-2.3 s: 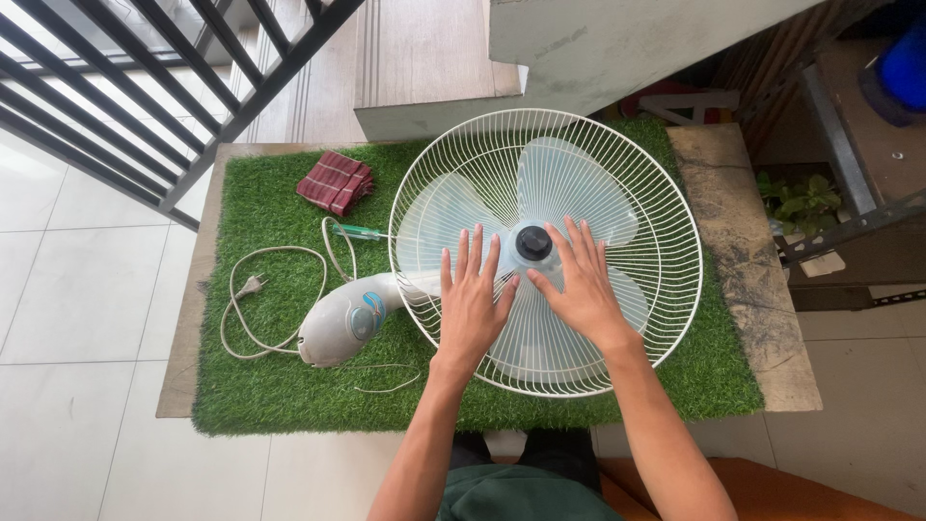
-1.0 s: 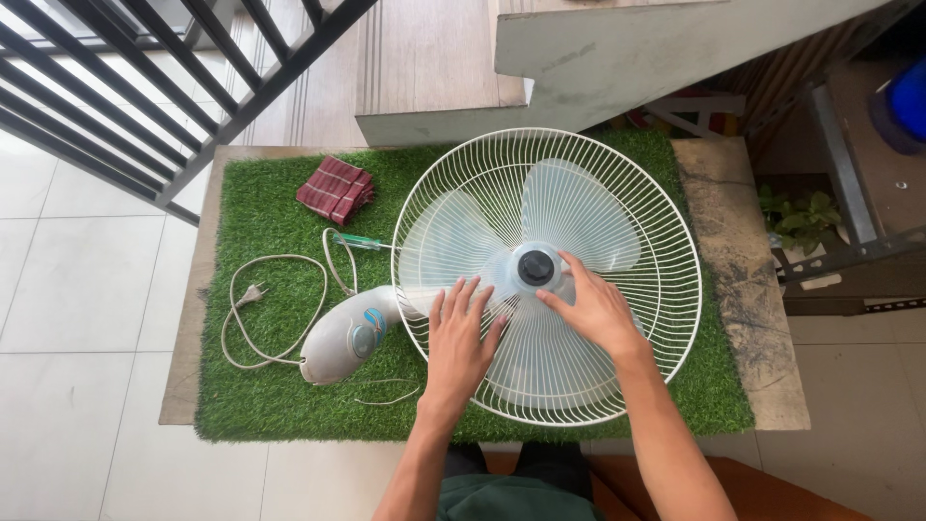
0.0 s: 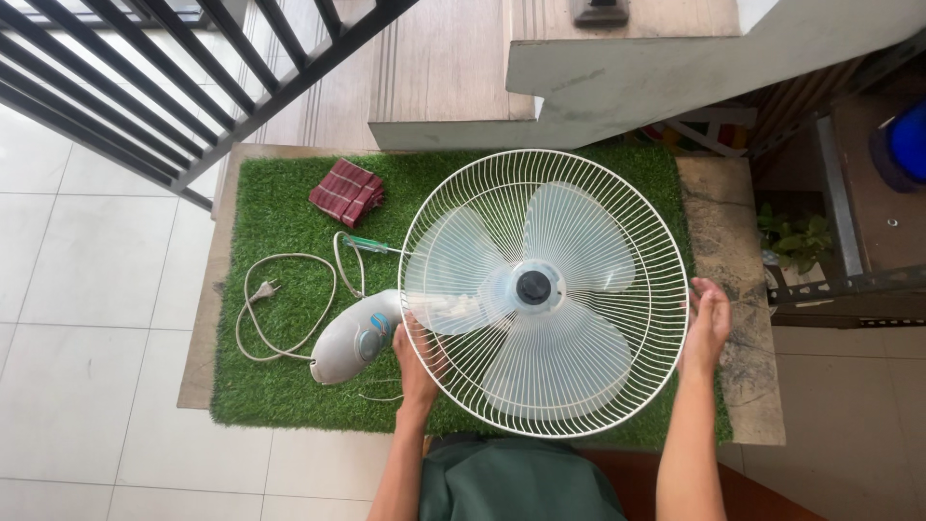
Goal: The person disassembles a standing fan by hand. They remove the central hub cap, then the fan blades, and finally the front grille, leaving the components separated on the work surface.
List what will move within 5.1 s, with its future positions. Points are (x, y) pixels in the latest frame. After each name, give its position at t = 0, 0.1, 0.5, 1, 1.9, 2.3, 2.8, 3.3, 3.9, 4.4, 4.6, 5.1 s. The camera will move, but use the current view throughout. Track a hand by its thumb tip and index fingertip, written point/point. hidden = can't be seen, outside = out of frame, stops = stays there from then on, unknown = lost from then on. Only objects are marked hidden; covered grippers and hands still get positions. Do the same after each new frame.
white electric fan with wire grille: (521, 291) (522, 295) (523, 297) (526, 302) (526, 322) (532, 320) (529, 315) (531, 324) stops
black round hub cap: (532, 287) (532, 287) (532, 287) (532, 287) (532, 287) (532, 287) (532, 287) (532, 287) (545, 325) stops
left hand: (441, 339)/(416, 309) (459, 341)/(448, 309) (486, 335)/(479, 301) (478, 320)/(483, 307) (473, 333)/(478, 315) (482, 348)/(481, 314) (431, 348)/(421, 329) (467, 353)/(457, 335) (541, 343)/(541, 291) (547, 353)/(537, 294) stops
right hand: (709, 294)/(698, 283) (709, 301)/(676, 281) (617, 302)/(580, 291) (611, 311)/(578, 298) (605, 339)/(576, 324) (606, 352)/(580, 335) (645, 365)/(627, 355) (700, 352)/(707, 337) (535, 334)/(546, 302) stops

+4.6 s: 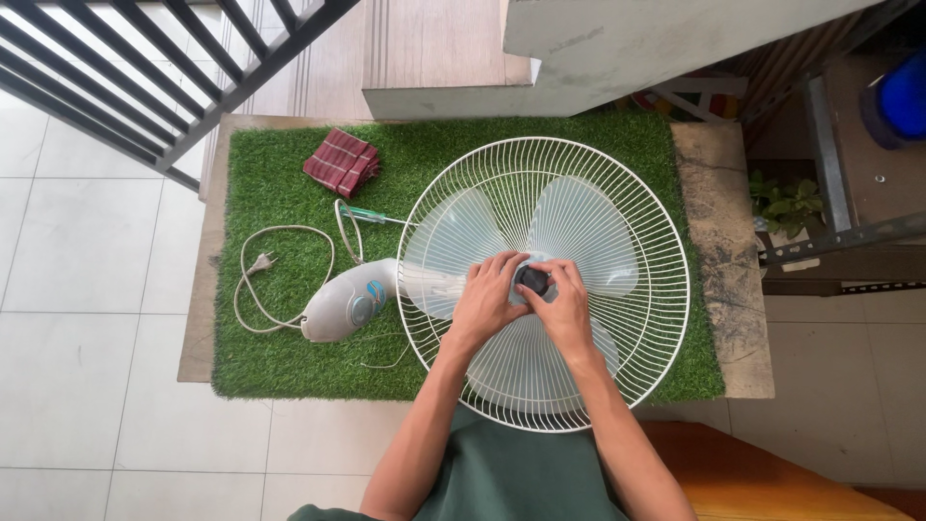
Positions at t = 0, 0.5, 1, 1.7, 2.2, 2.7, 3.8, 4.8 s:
right hand: (518, 290)/(533, 266) (518, 291)/(528, 266) (520, 295)/(525, 270) (523, 301)/(516, 276) (532, 304)/(519, 275) (528, 301)/(522, 275) (520, 296)/(534, 264) (537, 309)/(546, 284)

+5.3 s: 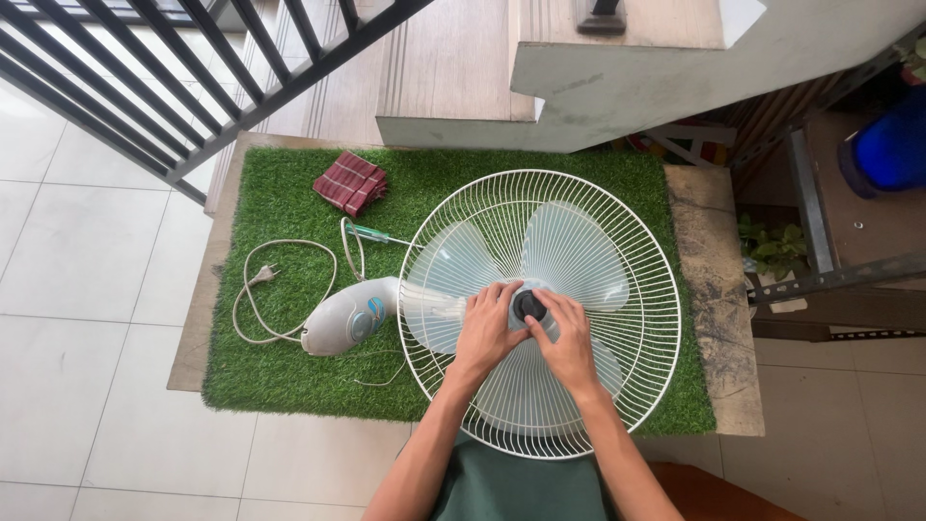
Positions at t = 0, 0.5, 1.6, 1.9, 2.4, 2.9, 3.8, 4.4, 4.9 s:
right hand: (526, 321)/(535, 290) (522, 346)/(542, 305) (524, 331)/(531, 305) (515, 332)/(522, 300) (518, 348)/(530, 313) (520, 357)/(534, 321) (514, 331)/(521, 301) (524, 337)/(532, 306) (524, 348)/(536, 314)

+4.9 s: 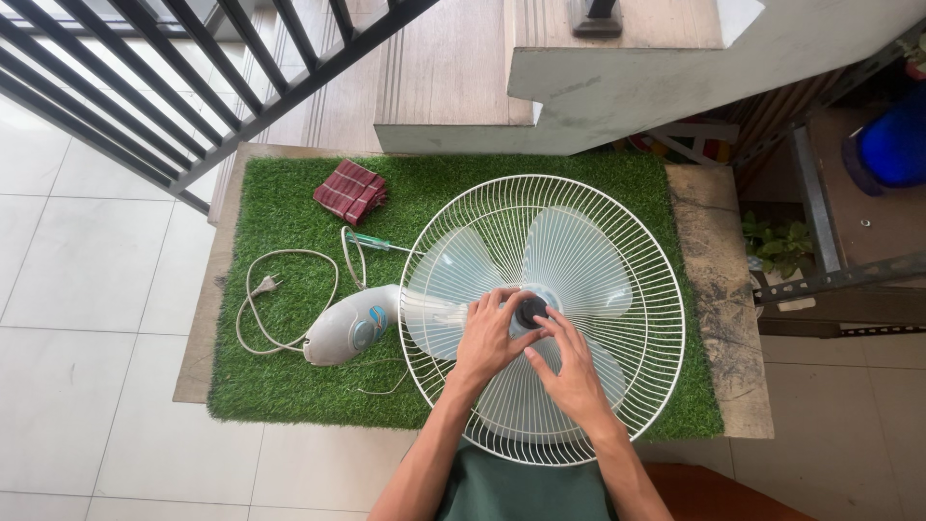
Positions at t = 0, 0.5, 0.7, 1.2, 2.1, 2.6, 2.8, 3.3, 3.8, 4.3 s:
left hand: (544, 337)/(528, 295) (540, 326)/(526, 296) (535, 326)/(531, 297) (529, 321)/(521, 299) (540, 329)/(520, 299) (536, 326)/(532, 297) (536, 330)/(533, 297) stops
right hand: (526, 352)/(538, 318) (540, 337)/(546, 305) (544, 325)/(545, 300) (538, 321)/(546, 300) (543, 321)/(546, 301) (544, 323)/(552, 298) (542, 324)/(549, 301) (545, 321)/(549, 304) (545, 322)/(553, 311) (545, 321)/(553, 316)

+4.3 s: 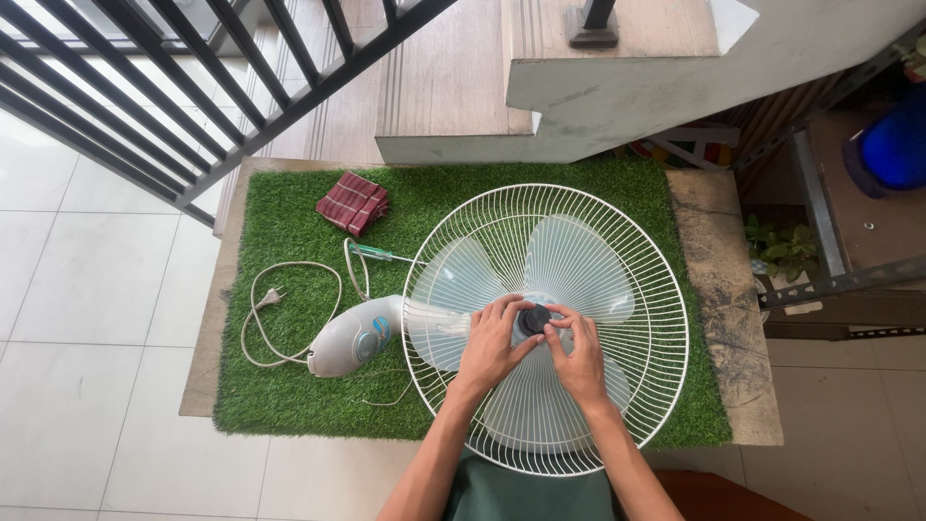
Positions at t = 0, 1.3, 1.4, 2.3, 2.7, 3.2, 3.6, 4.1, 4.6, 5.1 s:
left hand: (540, 340)/(526, 303) (535, 338)/(520, 306) (533, 338)/(521, 308) (524, 330)/(520, 308) (534, 340)/(521, 308) (536, 339)/(522, 307) (536, 338)/(523, 303) (533, 336)/(527, 304) (528, 341)/(525, 304) (529, 345)/(524, 304)

